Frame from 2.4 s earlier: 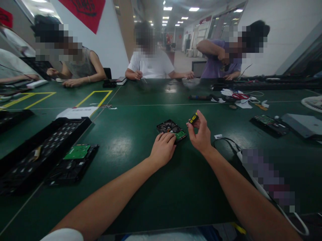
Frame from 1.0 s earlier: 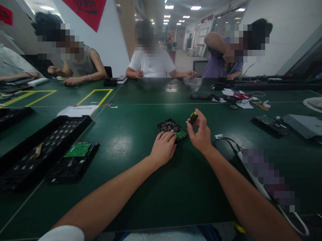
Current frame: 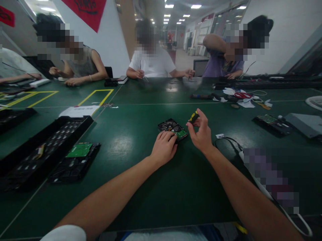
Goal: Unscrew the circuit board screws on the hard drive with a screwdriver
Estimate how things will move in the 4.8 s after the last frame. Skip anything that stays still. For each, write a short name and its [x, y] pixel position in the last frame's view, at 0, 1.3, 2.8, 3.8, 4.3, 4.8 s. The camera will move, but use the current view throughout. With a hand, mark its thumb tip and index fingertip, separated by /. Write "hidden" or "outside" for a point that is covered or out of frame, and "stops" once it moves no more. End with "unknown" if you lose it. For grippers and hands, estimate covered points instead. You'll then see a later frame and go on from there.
left hand: [176, 144]/[178, 137] [175, 144]/[174, 134] [176, 143]/[175, 135] [175, 144]/[177, 136] [171, 138]/[175, 134] [170, 137]/[172, 135]

